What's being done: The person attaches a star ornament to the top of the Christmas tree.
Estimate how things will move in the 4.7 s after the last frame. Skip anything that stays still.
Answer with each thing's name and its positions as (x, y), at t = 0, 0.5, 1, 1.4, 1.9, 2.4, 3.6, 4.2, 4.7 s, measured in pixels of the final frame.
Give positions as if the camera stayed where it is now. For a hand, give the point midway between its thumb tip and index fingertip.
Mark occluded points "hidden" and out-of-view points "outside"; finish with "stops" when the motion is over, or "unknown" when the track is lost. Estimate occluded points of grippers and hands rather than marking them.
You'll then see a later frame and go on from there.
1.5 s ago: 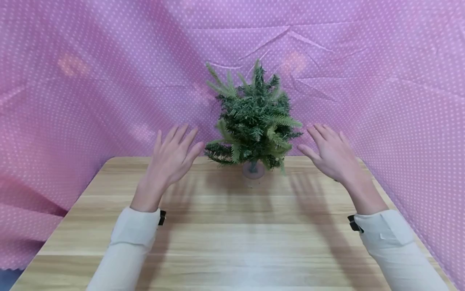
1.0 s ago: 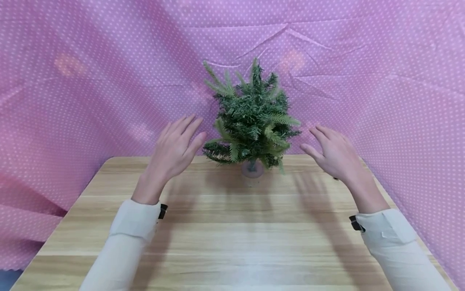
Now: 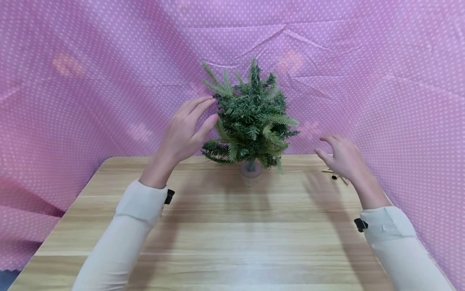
left hand: (213, 109) (224, 104) (238, 98) (247, 94) (250, 92) (252, 98) (251, 100) stops
right hand: (313, 144) (318, 148) (322, 150) (325, 153) (329, 153) (334, 158) (341, 174) stops

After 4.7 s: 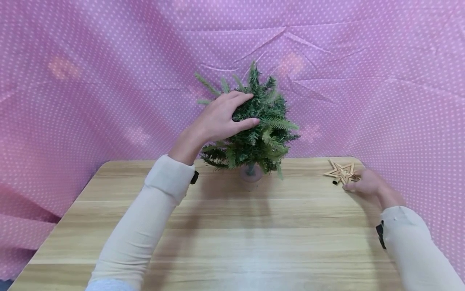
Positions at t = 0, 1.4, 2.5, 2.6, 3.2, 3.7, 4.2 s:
gold star tree topper: (341, 173) (337, 157) (328, 146) (327, 145) (323, 137) (317, 131) (317, 128)
right hand: (345, 180) (336, 165) (330, 154) (329, 153) (323, 146) (319, 141) (318, 139)

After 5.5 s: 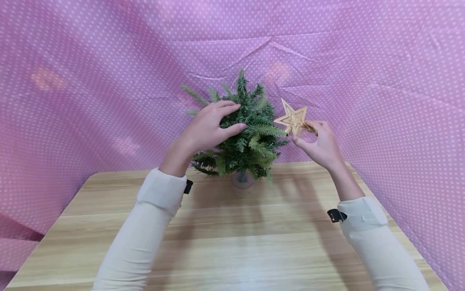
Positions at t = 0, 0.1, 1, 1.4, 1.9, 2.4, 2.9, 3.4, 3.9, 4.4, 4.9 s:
gold star tree topper: (294, 120) (294, 119) (297, 105) (297, 96) (294, 92) (291, 85) (284, 75) (279, 68) (271, 60) (267, 56) (262, 56)
right hand: (294, 130) (295, 130) (297, 118) (298, 110) (295, 106) (292, 98) (285, 90) (280, 83) (273, 73) (269, 71) (264, 70)

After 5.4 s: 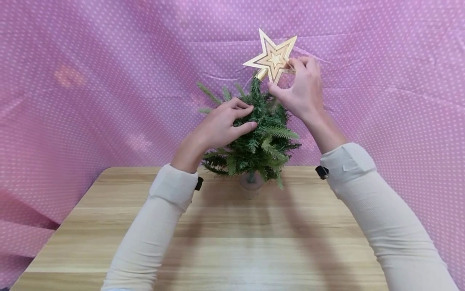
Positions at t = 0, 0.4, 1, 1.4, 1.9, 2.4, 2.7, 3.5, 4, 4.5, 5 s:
gold star tree topper: (273, 59) (273, 57) (274, 58) (275, 57) (276, 57) (274, 64) (271, 64) (269, 64) (262, 62) (257, 61) (258, 60)

